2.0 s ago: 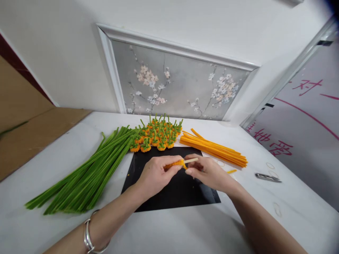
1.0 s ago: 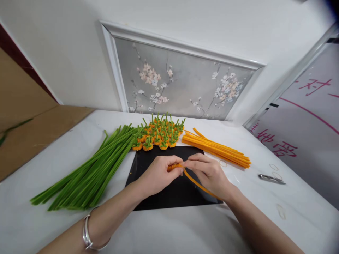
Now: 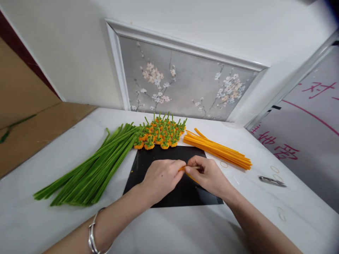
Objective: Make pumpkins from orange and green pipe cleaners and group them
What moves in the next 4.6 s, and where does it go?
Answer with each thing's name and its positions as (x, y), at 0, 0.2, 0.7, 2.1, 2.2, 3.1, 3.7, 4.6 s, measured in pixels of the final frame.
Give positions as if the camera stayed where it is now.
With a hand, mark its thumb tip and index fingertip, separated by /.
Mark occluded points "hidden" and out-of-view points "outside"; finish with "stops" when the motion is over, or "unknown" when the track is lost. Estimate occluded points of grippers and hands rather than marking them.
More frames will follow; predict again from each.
orange pipe cleaner: (183, 169) (183, 169) (181, 165) (190, 175) (187, 171) (188, 168) (184, 167) (189, 169)
thin wooden stick: (188, 168) (187, 168) (185, 164) (187, 176) (185, 171) (178, 168) (180, 167) hidden
left hand: (181, 169)/(184, 170) (180, 170)/(181, 174) (181, 166)/(183, 170) (188, 179)/(185, 187) (187, 174)/(190, 175) (185, 170)/(189, 170) (184, 169)/(191, 160) (182, 169)/(188, 167)
right hand: (187, 167)/(189, 172) (187, 168)/(188, 174) (189, 168)/(187, 155) (193, 160)/(191, 163) (193, 162)/(192, 167) (199, 158)/(195, 160) (194, 166)/(198, 175) (197, 163)/(193, 164)

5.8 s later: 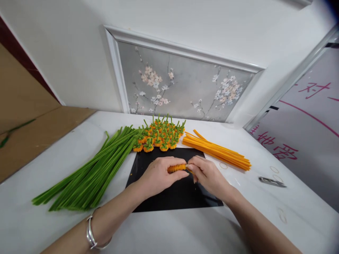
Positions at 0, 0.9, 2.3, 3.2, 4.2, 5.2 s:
orange pipe cleaner: (179, 168) (177, 163) (187, 175) (181, 167) (181, 165) (184, 171)
thin wooden stick: hidden (170, 161) (179, 175) (170, 167) (168, 166) (172, 171)
right hand: (189, 164)/(190, 173) (191, 178)/(195, 187) (194, 163)/(195, 170) (195, 175)/(195, 182) (189, 182)/(197, 189) (195, 160)/(192, 162)

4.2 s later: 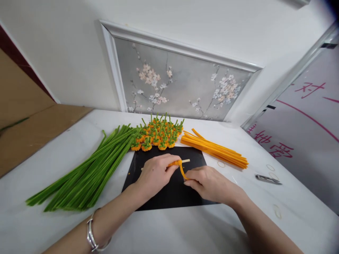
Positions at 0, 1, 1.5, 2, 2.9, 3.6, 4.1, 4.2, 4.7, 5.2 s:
orange pipe cleaner: (180, 164) (182, 170) (180, 168) (178, 165) (184, 170) (180, 161) (177, 160) (177, 161) (184, 170) (182, 168)
thin wooden stick: (166, 165) (170, 170) (170, 169) (168, 166) (167, 170) (164, 164) (159, 162) (159, 162) (167, 168) (169, 168)
left hand: (176, 164)/(183, 162) (180, 172)/(186, 170) (180, 171)/(187, 159) (180, 168)/(186, 162) (181, 171)/(186, 171) (177, 162)/(184, 156) (173, 159)/(178, 156) (173, 161)/(178, 158) (179, 170)/(188, 170) (179, 169)/(189, 166)
right hand: (187, 180)/(195, 187) (193, 159)/(190, 161) (190, 167)/(191, 174) (189, 174)/(193, 182) (192, 160)/(191, 164) (187, 171)/(187, 179) (189, 167)/(184, 168) (190, 165)/(185, 165) (191, 155)/(191, 163) (188, 159)/(197, 170)

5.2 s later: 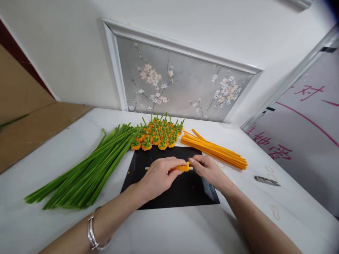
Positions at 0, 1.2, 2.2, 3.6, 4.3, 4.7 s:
orange pipe cleaner: (182, 168) (183, 168) (183, 162) (184, 165) stops
thin wooden stick: (169, 168) (166, 168) (163, 167) (157, 167) hidden hidden
left hand: (179, 169)/(189, 166) (179, 169)/(189, 167) (180, 163)/(188, 159) (179, 165)/(184, 163) (184, 166)/(184, 169) (185, 170)/(188, 173)
right hand: (188, 159)/(197, 170) (191, 163)/(189, 167) (186, 164)/(189, 174) (187, 162)/(192, 171) (199, 157)/(205, 169) (200, 157)/(207, 170)

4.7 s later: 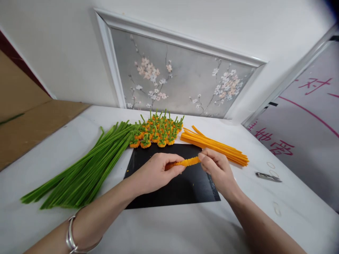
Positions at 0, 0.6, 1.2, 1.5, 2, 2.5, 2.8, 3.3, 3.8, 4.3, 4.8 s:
left hand: (184, 168)/(187, 171) (185, 165)/(188, 165) (183, 163)/(188, 163) (185, 164)/(191, 164) (184, 166)/(188, 170) (185, 165)/(188, 173) (183, 164)/(188, 168) (180, 165)/(189, 162) (182, 164)/(184, 160) (180, 163)/(183, 160) (181, 163)/(186, 162)
right hand: (200, 154)/(207, 168) (198, 156)/(201, 167) (198, 155)/(201, 165) (199, 154)/(193, 146) (189, 164)/(186, 160) (189, 163)/(188, 162) (189, 163)/(189, 160) (188, 162)/(189, 158) (195, 159)/(192, 155) (195, 159)/(190, 159) (193, 161)/(188, 160)

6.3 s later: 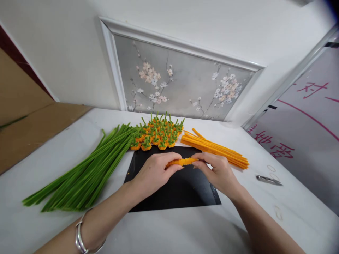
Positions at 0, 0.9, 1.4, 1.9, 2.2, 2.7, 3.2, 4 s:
left hand: (180, 165)/(183, 163) (179, 166)/(181, 166) (176, 166)/(177, 157) (176, 167)/(178, 163) (181, 169)/(180, 169) (182, 168)/(186, 166) (183, 172)/(181, 171) (182, 170)/(183, 159)
right hand: (194, 162)/(190, 161) (194, 163)/(189, 162) (198, 159)/(194, 157) (193, 164)/(188, 164) (195, 165)/(188, 165) (193, 166)/(188, 166) (195, 167)/(186, 169) (196, 165)/(190, 166)

